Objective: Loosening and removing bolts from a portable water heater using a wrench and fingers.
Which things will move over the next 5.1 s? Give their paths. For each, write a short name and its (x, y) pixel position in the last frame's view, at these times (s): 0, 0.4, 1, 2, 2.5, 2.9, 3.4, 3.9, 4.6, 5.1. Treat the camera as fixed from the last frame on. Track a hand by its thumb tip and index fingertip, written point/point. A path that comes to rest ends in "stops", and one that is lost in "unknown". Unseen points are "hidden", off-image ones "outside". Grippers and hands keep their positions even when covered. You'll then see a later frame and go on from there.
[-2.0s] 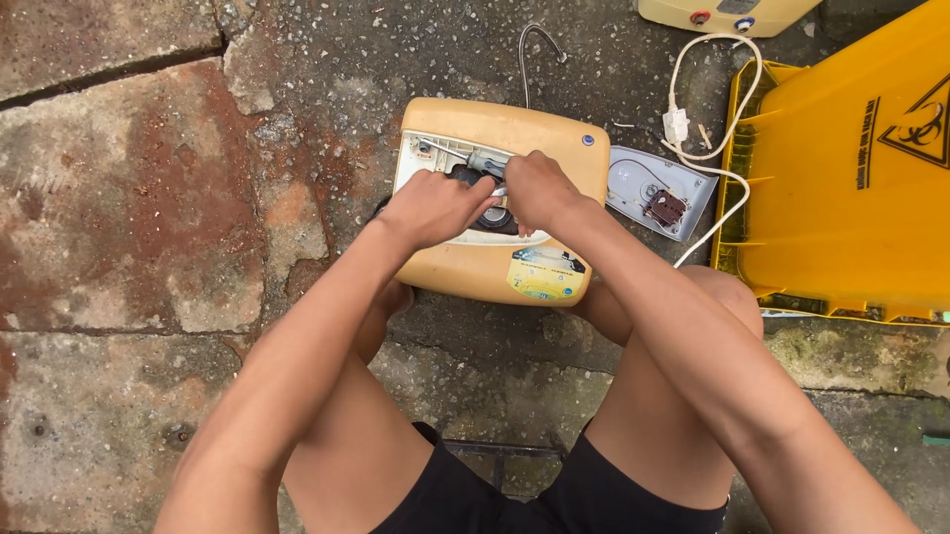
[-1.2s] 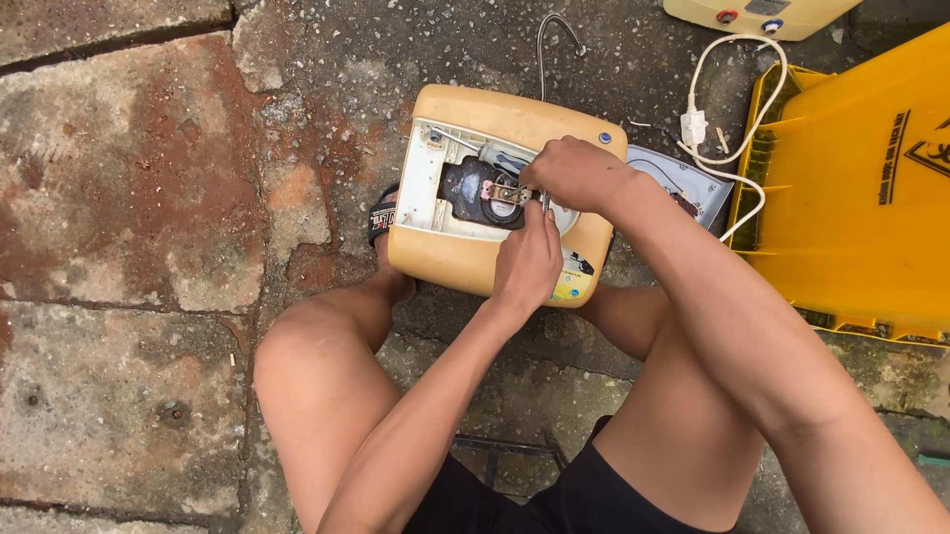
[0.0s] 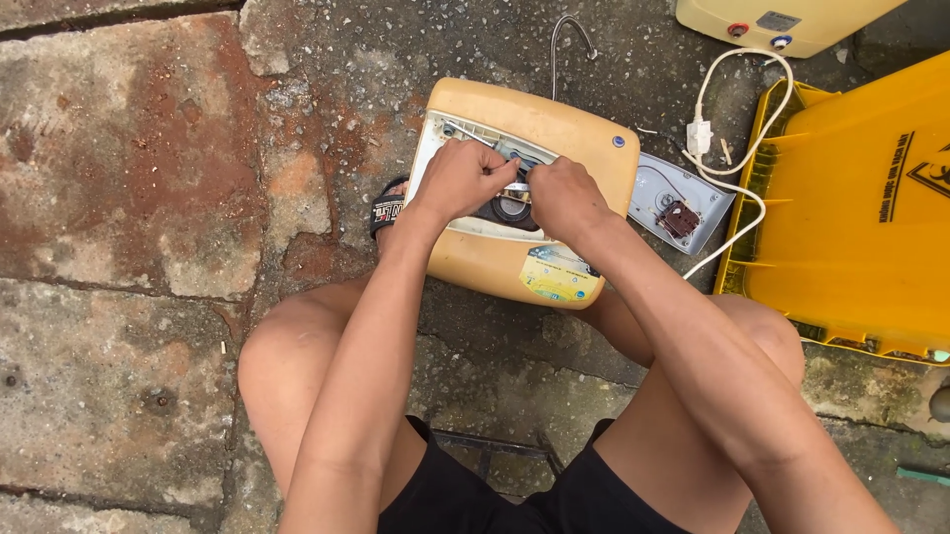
silver combination wrench: (517, 187) (514, 189) (527, 202) (523, 196) (531, 195) (517, 197) (530, 223) (548, 228) (541, 239) (548, 232)
left hand: (516, 160)/(487, 191) (513, 165)/(485, 196) (531, 202)/(541, 221) (514, 200)/(522, 214) (524, 209)/(535, 211) (526, 201)/(536, 198) (495, 192)/(499, 180) (556, 172)/(556, 180) (556, 182)/(555, 198) (562, 183)/(563, 192)
right hand: (548, 196)/(541, 197) (548, 198)/(543, 198) (543, 194)/(540, 193) (545, 194)/(524, 197) (535, 191)/(526, 197) (541, 186)/(522, 173) (537, 177)/(528, 175) (542, 176)/(535, 178) (538, 194)/(554, 192) (546, 188)/(558, 179)

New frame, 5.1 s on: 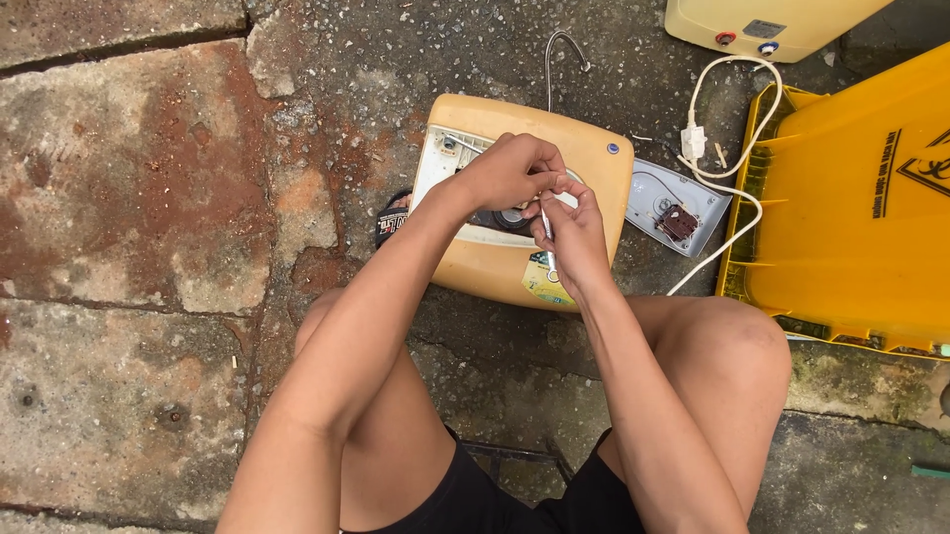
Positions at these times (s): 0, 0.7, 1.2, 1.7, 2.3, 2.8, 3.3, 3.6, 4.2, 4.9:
silver combination wrench: (548, 236) (519, 238) (504, 234) (507, 233) (509, 233) (526, 223) (540, 216) (550, 211) (557, 196) (509, 225)
left hand: (559, 189)/(561, 198) (563, 194)/(563, 206) (554, 190)/(555, 201) (557, 190)/(559, 201) (557, 176)/(553, 200) (556, 176)/(546, 208) (560, 167)/(548, 205) (559, 162)/(549, 200) (545, 160)/(547, 187) (555, 155)/(529, 200)
right hand: (545, 195)/(556, 186) (510, 240)/(489, 243) (499, 230)/(476, 235) (500, 230)/(478, 235) (499, 230)/(478, 233) (525, 228)/(505, 248) (529, 225)/(526, 253) (543, 223)/(550, 254) (561, 206)/(575, 228) (499, 235)/(488, 242)

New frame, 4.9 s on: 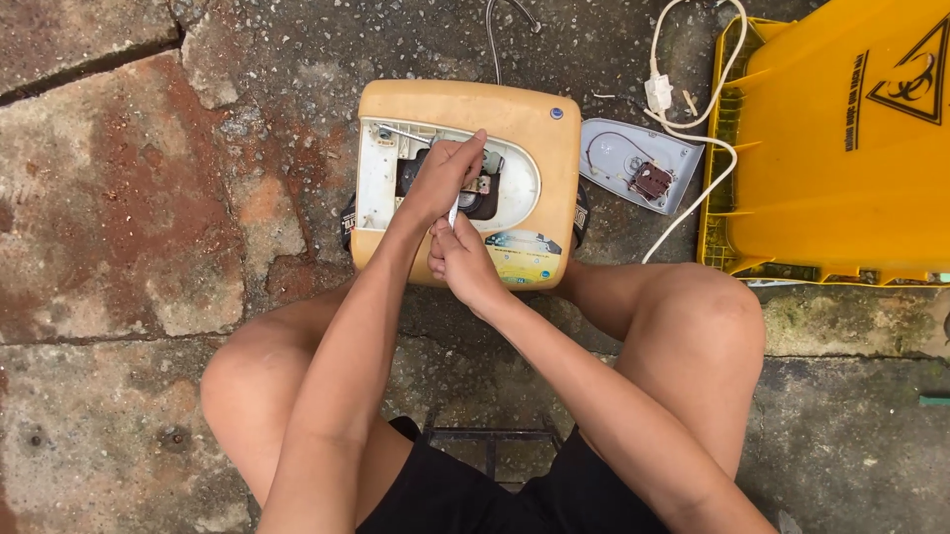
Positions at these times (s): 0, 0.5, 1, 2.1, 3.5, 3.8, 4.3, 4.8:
silver combination wrench: (453, 214) (457, 212) (464, 210) (505, 169) (470, 217) (477, 214) (484, 204) (503, 167)
left hand: (487, 133)/(468, 185) (494, 136)/(472, 188) (483, 142)/(478, 194) (486, 139)/(503, 166) (485, 135)/(479, 183) (486, 134)/(485, 188) (482, 132)/(507, 188) (475, 136)/(487, 163)
right hand: (445, 226)/(434, 234) (447, 222)/(440, 232) (459, 223)/(451, 243) (510, 182)/(529, 192) (460, 243)/(458, 235) (467, 239)/(463, 233) (486, 230)/(479, 222) (528, 179)/(516, 169)

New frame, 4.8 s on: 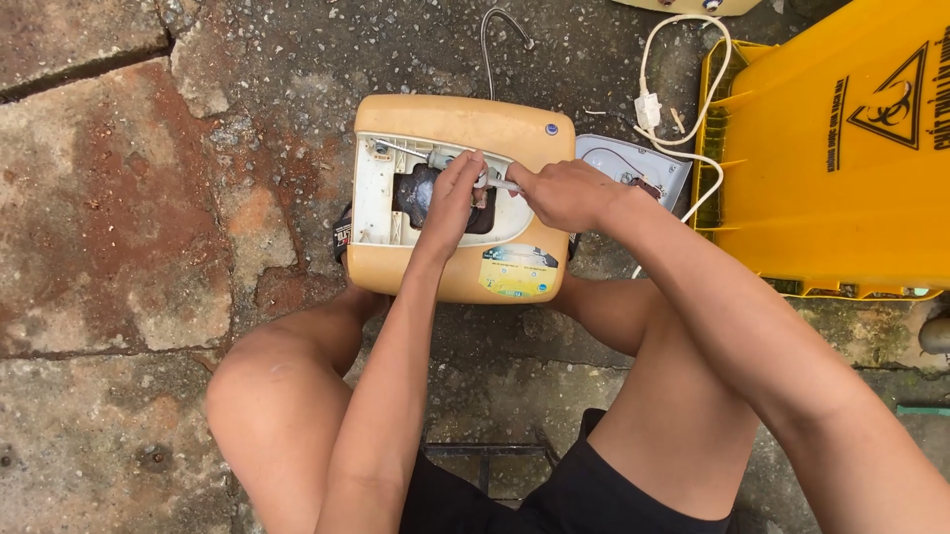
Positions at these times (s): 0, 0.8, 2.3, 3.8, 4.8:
silver combination wrench: (505, 184) (472, 226) (475, 226) (495, 232) (492, 202)
left hand: (478, 154)/(489, 180) (479, 148)/(478, 202) (492, 152)/(481, 205) (500, 157)/(496, 213) (477, 143)/(475, 188)
right hand: (529, 196)/(516, 185) (470, 263)/(455, 263) (471, 258)/(467, 266) (492, 259)/(488, 265) (519, 225)/(518, 232)

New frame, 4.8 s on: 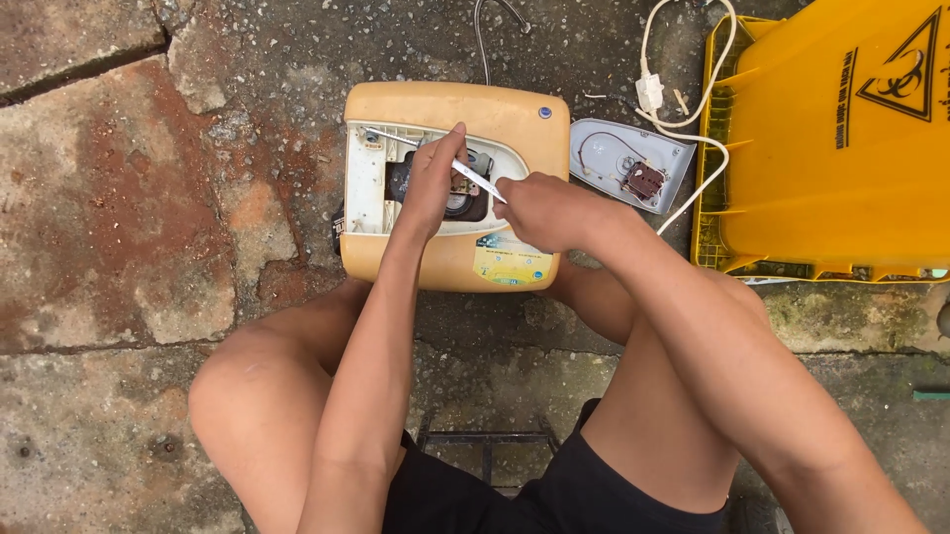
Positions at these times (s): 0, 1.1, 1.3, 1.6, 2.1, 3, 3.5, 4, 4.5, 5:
silver combination wrench: (479, 181) (480, 197) (490, 166) (480, 184) (468, 211) (476, 206) (491, 154) (456, 196) (470, 199) (483, 156)
left hand: (461, 120)/(461, 167) (474, 137)/(468, 179) (463, 123)/(465, 158) (461, 118)/(464, 163) (480, 129)/(467, 177) (475, 128)/(471, 180) (448, 120)/(468, 151) (450, 119)/(455, 170) (463, 124)/(466, 172) (426, 112)/(442, 148)
right hand: (507, 204)/(508, 212) (515, 226)/(516, 222) (540, 174)/(537, 174) (506, 215)/(514, 219) (463, 246)/(471, 260) (478, 242)/(488, 250) (539, 172)/(534, 175) (464, 231)/(470, 238) (478, 232)/(482, 237) (531, 183)/(521, 153)

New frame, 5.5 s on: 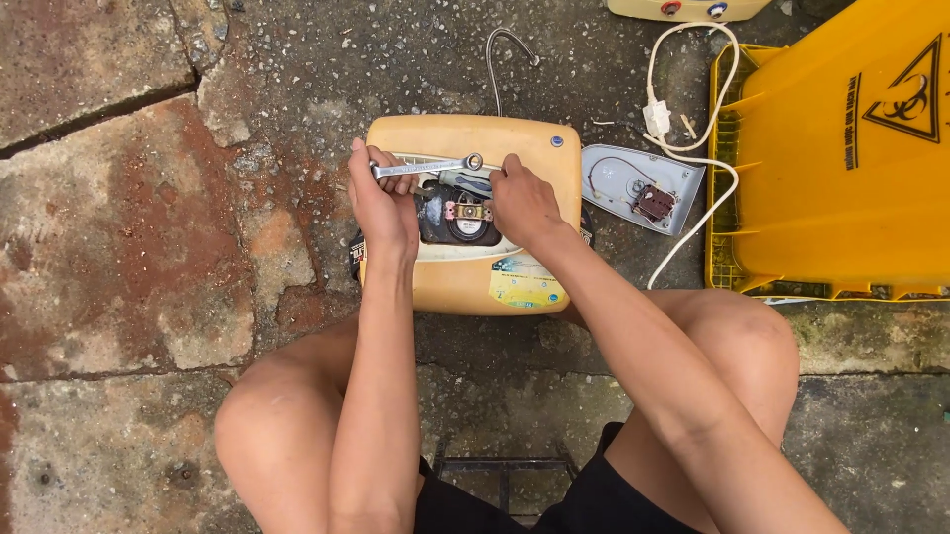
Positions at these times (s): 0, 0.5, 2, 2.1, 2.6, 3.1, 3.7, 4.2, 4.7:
silver combination wrench: (422, 168) (452, 165) (480, 238) (482, 238) (483, 234) (485, 237) (518, 207) (501, 214) (465, 232)
clear-handled screwdriver: (444, 178) (659, 194) (595, 197) stops
left hand: (358, 141)/(381, 183) (394, 133)/(412, 172) (484, 158)/(481, 207) (484, 160)/(481, 208) (478, 158)/(477, 205) (486, 155)/(487, 203) (477, 170)/(492, 210) (472, 161)/(481, 201) (459, 149)/(469, 197)
right hand: (491, 203)/(498, 183) (645, 227)/(653, 232) (481, 271)/(478, 284) (481, 272)/(479, 285) (486, 266)/(487, 287) (485, 266)/(476, 285) (551, 217)/(549, 215) (530, 231)/(530, 231) (462, 270)/(455, 263)

